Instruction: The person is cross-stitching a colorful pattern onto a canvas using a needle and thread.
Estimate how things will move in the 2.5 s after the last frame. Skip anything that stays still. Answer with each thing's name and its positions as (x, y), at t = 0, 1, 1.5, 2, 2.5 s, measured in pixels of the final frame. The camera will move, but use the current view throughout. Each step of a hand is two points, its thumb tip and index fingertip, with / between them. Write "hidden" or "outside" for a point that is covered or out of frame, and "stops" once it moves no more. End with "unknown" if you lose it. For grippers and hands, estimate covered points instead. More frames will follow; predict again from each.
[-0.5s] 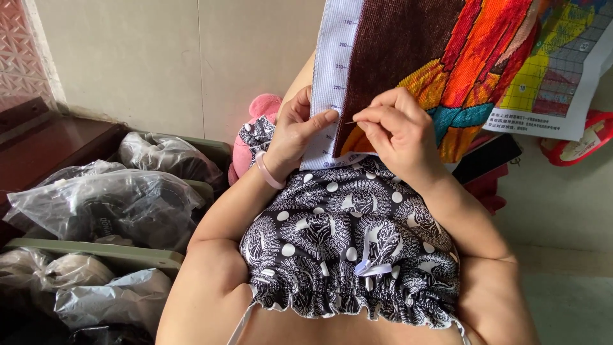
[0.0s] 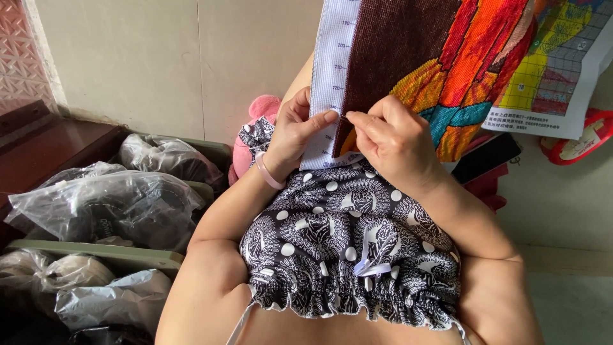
needle with brown thread: (349, 120) (344, 118) (343, 118) (342, 112) (385, 91)
right hand: (364, 117)/(348, 115) (359, 114)/(349, 119) (352, 117)/(348, 117) (354, 90)/(345, 102) (412, 73)/(414, 68)

